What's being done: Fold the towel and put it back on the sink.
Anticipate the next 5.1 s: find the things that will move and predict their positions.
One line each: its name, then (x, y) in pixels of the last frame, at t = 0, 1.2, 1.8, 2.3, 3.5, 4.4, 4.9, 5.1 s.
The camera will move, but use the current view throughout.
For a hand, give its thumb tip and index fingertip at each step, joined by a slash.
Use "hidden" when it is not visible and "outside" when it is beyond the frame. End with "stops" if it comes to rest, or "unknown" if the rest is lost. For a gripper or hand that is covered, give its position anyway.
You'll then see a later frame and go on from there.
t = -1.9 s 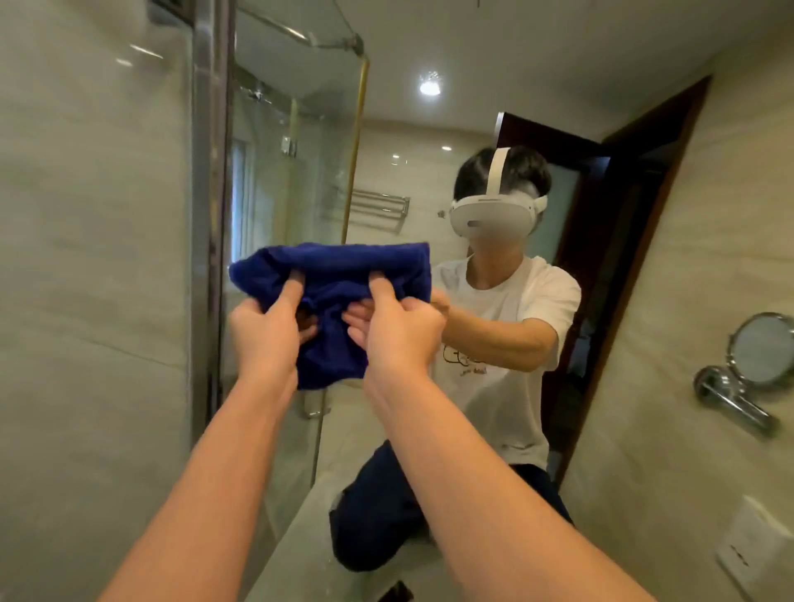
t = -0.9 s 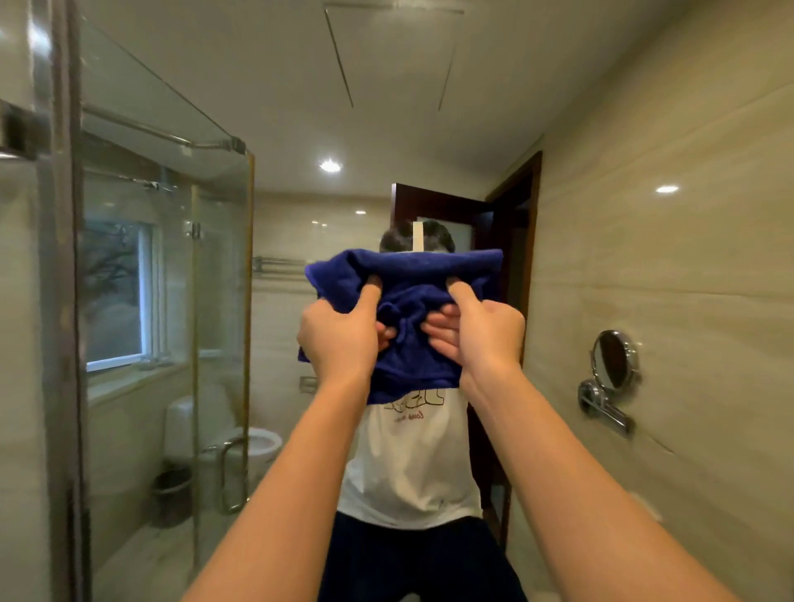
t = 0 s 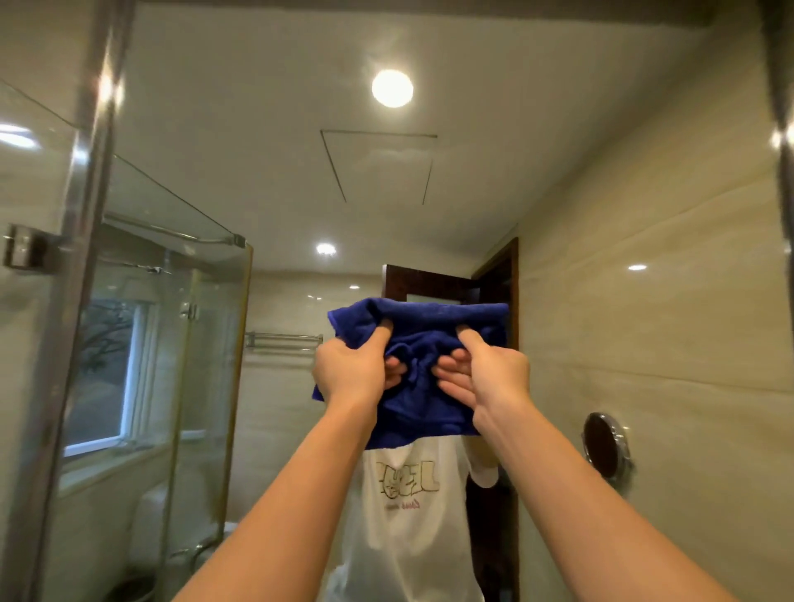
dark blue towel: (416, 366) (510, 451) (648, 579) (686, 544) outside outside outside outside
left hand: (388, 321)/(385, 344) (480, 401)/(477, 427) (630, 528)/(629, 553) (663, 495)/(657, 523) outside outside outside outside
right hand: (456, 327)/(449, 353) (555, 416)/(550, 443) (696, 562)/(704, 601) (736, 525)/(737, 559) outside outside outside outside

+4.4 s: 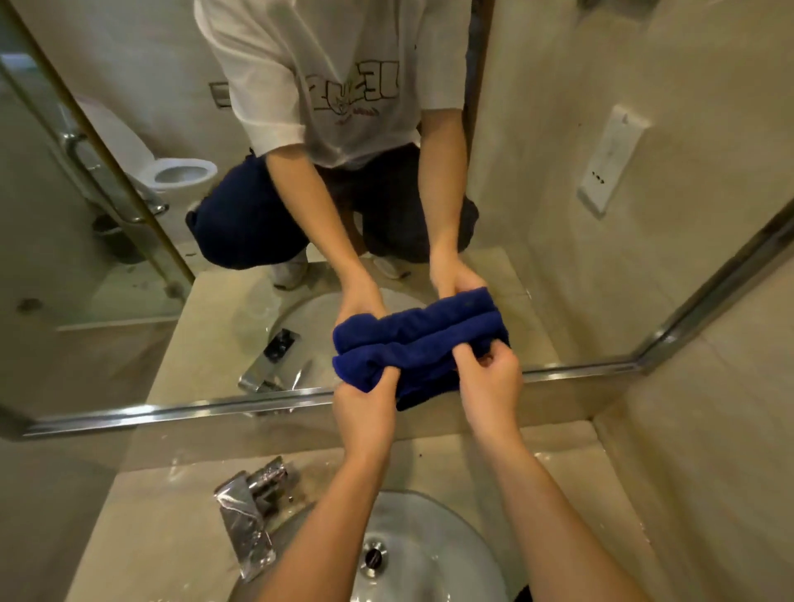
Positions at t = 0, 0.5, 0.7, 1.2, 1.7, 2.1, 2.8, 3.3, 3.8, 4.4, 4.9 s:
dark blue towel: (422, 357) (405, 383) (355, 389) (131, 452) (252, 484) (217, 477) (438, 431) (502, 380) (493, 376) (364, 392) (330, 395)
left hand: (399, 362)/(395, 364) (375, 383)/(369, 387) (318, 387)/(313, 388) (96, 458)/(101, 443) (244, 461)/(240, 425) (214, 453)/(227, 449) (441, 426)/(441, 421) (487, 363)/(473, 357) (493, 373)/(473, 357) (346, 383)/(333, 370) (305, 384)/(294, 372)
right hand: (458, 341)/(459, 346) (441, 367)/(452, 357) (389, 374)/(400, 366) (179, 443)/(181, 415) (253, 419)/(266, 416) (222, 541)/(230, 440) (519, 406)/(504, 374) (549, 353)/(547, 362) (522, 358)/(531, 357) (396, 376)/(392, 367) (360, 377)/(359, 364)

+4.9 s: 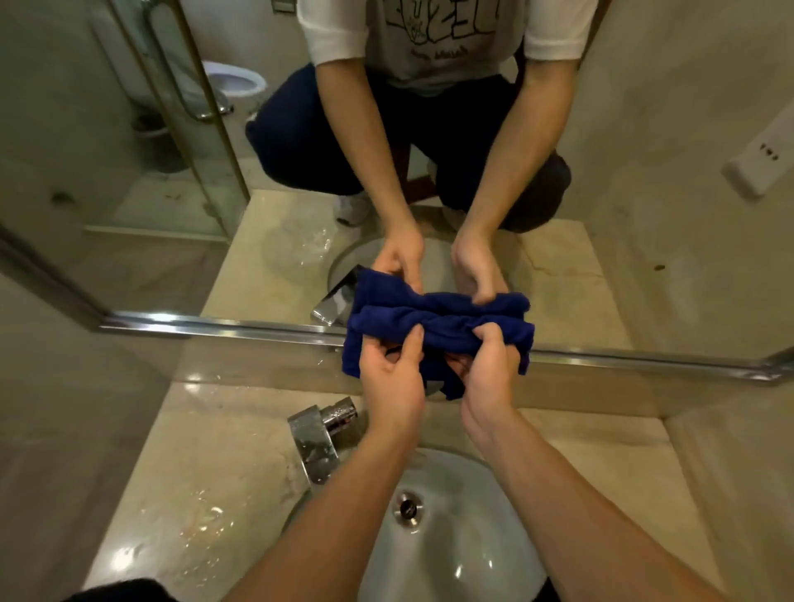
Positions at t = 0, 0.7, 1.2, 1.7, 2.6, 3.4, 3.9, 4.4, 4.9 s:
dark blue towel: (439, 343) (242, 328) (129, 319) (20, 305) outside (31, 289) (6, 305) (42, 274) outside
left hand: (416, 326)/(403, 310) (208, 312)/(198, 299) (75, 312)/(63, 306) outside outside outside outside outside outside
right hand: (474, 330)/(474, 314) (272, 320)/(276, 312) (141, 313)/(158, 305) (55, 285)/(65, 278) outside (74, 278)/(92, 246) (63, 258)/(90, 229) (5, 188)/(48, 155) outside

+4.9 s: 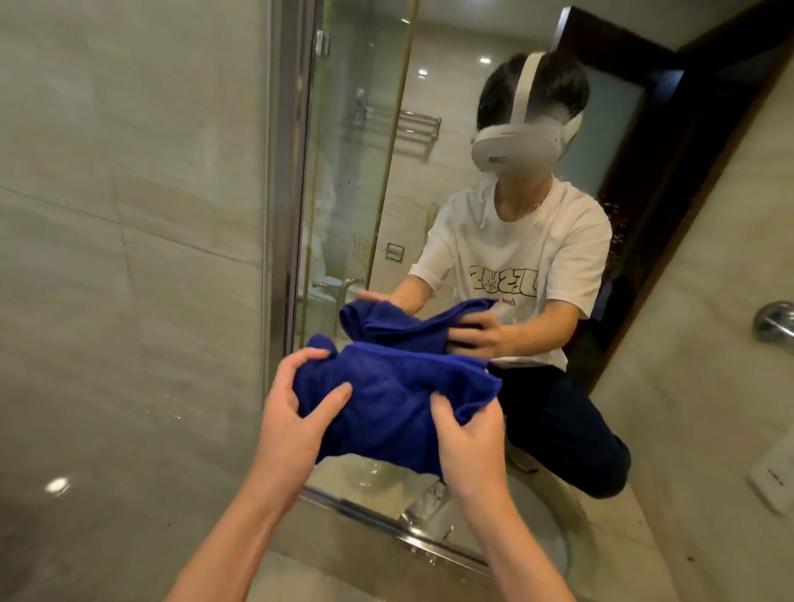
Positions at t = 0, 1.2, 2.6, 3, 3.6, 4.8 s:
dark blue towel: (391, 405) (411, 307) (367, 229) (372, 377) (405, 413) (410, 470)
left hand: (356, 387)/(331, 353) (409, 297)/(398, 288) (366, 202)/(353, 198) (371, 372)/(359, 374) (400, 392)/(387, 391) (383, 429)/(378, 420)
right hand: (436, 391)/(443, 367) (442, 322)/(440, 296) (402, 208)/(409, 193) (393, 385)/(401, 371) (420, 404)/(431, 389) (422, 452)/(425, 442)

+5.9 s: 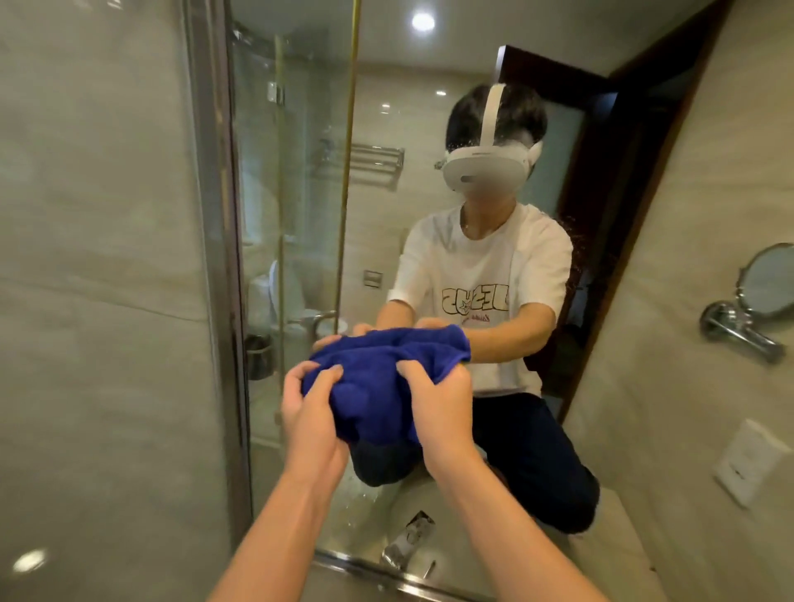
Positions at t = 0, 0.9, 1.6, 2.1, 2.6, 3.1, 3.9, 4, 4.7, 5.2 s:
dark blue towel: (376, 391) (656, 294) outside outside outside outside outside outside outside outside
left hand: (341, 369)/(324, 360) (610, 254)/(591, 244) outside outside outside outside outside outside outside outside
right hand: (401, 361)/(413, 344) (698, 272)/(691, 253) outside outside outside outside outside outside outside outside

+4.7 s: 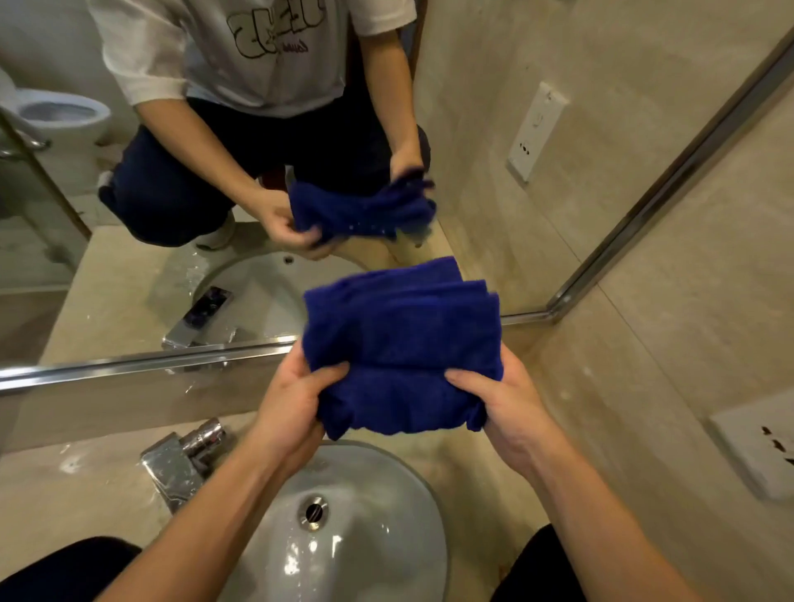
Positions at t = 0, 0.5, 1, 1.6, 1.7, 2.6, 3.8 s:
dark blue towel: (402, 354) (400, 383) (428, 433) (469, 469) (484, 453) (489, 447) (471, 394)
left hand: (358, 356)/(352, 332) (351, 361)/(339, 347) (389, 389)/(374, 404) (429, 451)/(419, 448) (443, 438)/(421, 419) (468, 420)/(474, 438) (440, 394)/(427, 385)
right hand: (445, 371)/(445, 341) (467, 369)/(474, 346) (459, 402)/(478, 391) (498, 455)/(499, 439) (500, 442)/(504, 426) (523, 437)/(512, 424) (501, 391)/(519, 378)

